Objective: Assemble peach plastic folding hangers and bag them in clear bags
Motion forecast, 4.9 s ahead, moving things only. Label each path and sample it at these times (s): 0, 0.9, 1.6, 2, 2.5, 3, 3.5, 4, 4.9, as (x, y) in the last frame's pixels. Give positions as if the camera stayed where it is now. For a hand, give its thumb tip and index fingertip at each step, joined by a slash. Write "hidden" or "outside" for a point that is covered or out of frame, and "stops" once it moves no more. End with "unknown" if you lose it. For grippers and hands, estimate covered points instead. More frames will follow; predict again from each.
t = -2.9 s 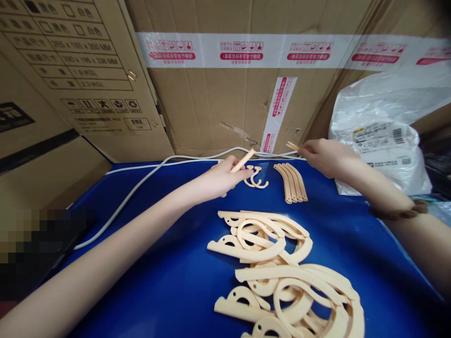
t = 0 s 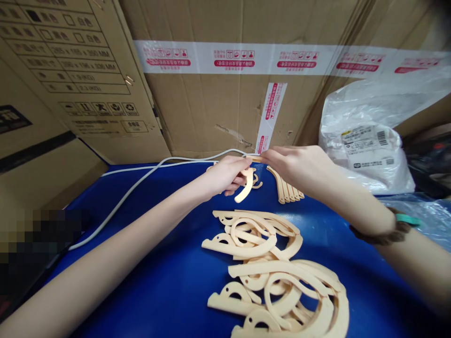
peach folding hanger: (255, 162) (300, 151) (303, 181) (302, 184) (302, 184) (302, 184) hidden hidden hidden
peach folding hanger: (250, 238) (250, 238) (250, 238) (250, 238) (250, 238) (250, 238) (254, 220) (294, 183) (353, 176)
left hand: (251, 159)/(245, 173) (222, 161)/(220, 152) (252, 177)/(250, 180) (247, 180)/(245, 183) (250, 187)/(257, 182) (250, 185)/(257, 170) (246, 175)/(243, 181) (241, 144)/(246, 152) (224, 152)/(217, 166)
right hand: (271, 162)/(271, 165) (299, 152)/(294, 152) (310, 177)/(301, 178) (294, 174)/(300, 174) (292, 172)/(294, 172) (281, 174)/(286, 175) (239, 210)/(235, 204) (267, 148)/(263, 145) (283, 143)/(284, 156)

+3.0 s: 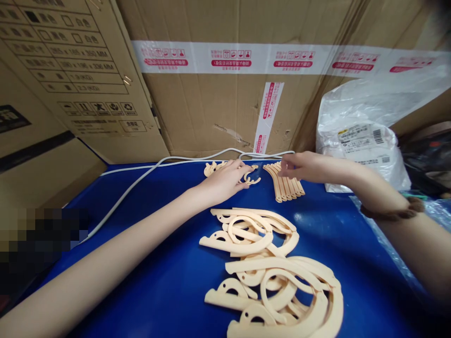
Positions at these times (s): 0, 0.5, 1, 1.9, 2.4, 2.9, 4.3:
peach folding hanger: (247, 235) (252, 218) (290, 181) (347, 173) (262, 153) (243, 148) (234, 171)
left hand: (248, 184)/(255, 169) (243, 174)/(241, 179) (238, 143)/(243, 151) (221, 151)/(215, 165) (244, 140)/(251, 166) (252, 164)/(259, 156) (253, 154)/(242, 171)
right hand: (278, 172)/(284, 173) (236, 207)/(232, 202) (263, 146)/(259, 144) (279, 142)/(280, 154) (305, 124)/(302, 126) (266, 148)/(265, 144) (279, 166)/(293, 164)

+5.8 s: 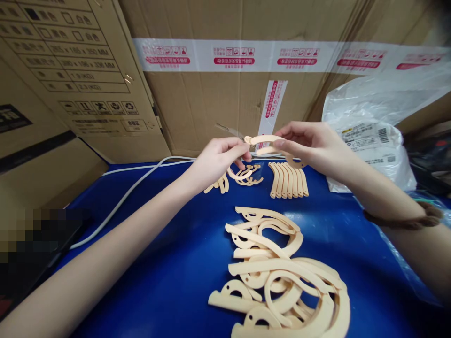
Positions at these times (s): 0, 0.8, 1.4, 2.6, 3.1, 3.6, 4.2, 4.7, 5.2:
peach folding hanger: (268, 142) (310, 165) (263, 159) (299, 130) (313, 162) (309, 178) (307, 179) hidden hidden
peach folding hanger: (297, 289) (297, 289) (297, 289) (297, 289) (297, 289) (297, 289) (297, 289) (312, 231) (320, 171)
left hand: (249, 146)/(250, 161) (252, 160)/(245, 167) (260, 153)/(267, 164) (226, 140)/(231, 162) (208, 163)/(201, 173) (230, 181)/(230, 165) (227, 180)/(225, 170) (258, 168)/(263, 174) (251, 128)/(254, 155)
right hand: (271, 143)/(271, 146) (292, 130)/(280, 133) (271, 147)/(269, 149) (292, 121)/(283, 135) (318, 165)/(312, 163) (316, 186)/(307, 183) (286, 253)/(291, 242) (287, 202)/(283, 198) (293, 133)/(294, 134)

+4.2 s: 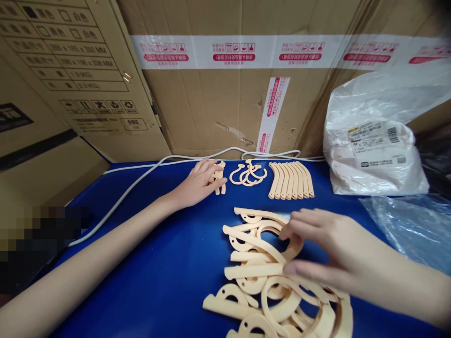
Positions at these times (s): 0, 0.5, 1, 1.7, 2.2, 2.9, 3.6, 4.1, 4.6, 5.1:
peach folding hanger: (295, 291) (313, 236) (322, 172) (334, 171) (293, 166) (251, 162) (237, 165) (232, 168) (233, 169) (231, 172)
curved peach hanger arm: hidden hidden hidden hidden hidden hidden (304, 157) (279, 169) (275, 176) (273, 180)
left hand: (225, 180)/(225, 170) (256, 169)/(262, 175) (249, 127)/(251, 155) (219, 137)/(215, 155) (239, 154)/(238, 166) (256, 173)/(263, 163) (243, 182)/(242, 174) (246, 174)/(242, 173) (249, 174)/(242, 176) (250, 151)/(240, 165)
right hand: (284, 259)/(290, 247) (284, 206)/(281, 201) (293, 132)/(294, 133) (282, 145)/(278, 155) unknown

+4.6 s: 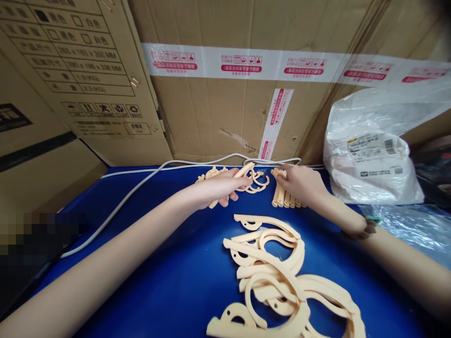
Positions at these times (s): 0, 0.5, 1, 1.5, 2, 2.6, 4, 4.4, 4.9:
peach folding hanger: (238, 176) (237, 179) (282, 166) (324, 182) (278, 163) (260, 185) (290, 188) stops
left hand: (255, 182)/(248, 183) (257, 159)/(247, 173) (249, 152)/(248, 167) (249, 169)/(248, 181) (262, 172)/(267, 186) (260, 178)/(262, 193) (220, 177)/(215, 174) (231, 170)/(226, 169) (238, 176)/(233, 175)
right hand: (280, 174)/(281, 171) (272, 168)/(272, 177) (277, 155)/(275, 162) (297, 143)/(280, 151) (302, 146)/(309, 141) (270, 184)/(270, 185) (299, 190)/(292, 194) (286, 198)/(297, 188) (282, 201)/(294, 184)

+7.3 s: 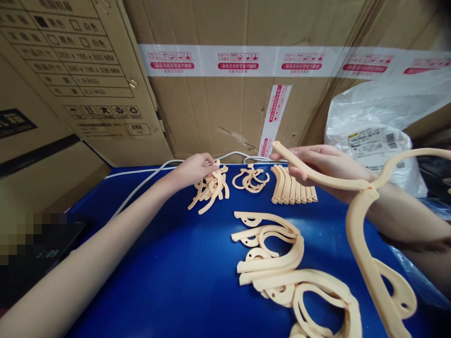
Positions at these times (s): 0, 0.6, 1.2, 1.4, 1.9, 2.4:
peach folding hanger: hidden (255, 148) (251, 168) (245, 176) (240, 180) (240, 181)
curved peach hanger arm: hidden hidden hidden (295, 159) (295, 177) (295, 181)
left hand: (218, 168)/(214, 168) (261, 166)/(259, 171) (253, 199)/(259, 183) (251, 193)/(248, 184) (262, 166)/(249, 183) (262, 166)/(248, 182)

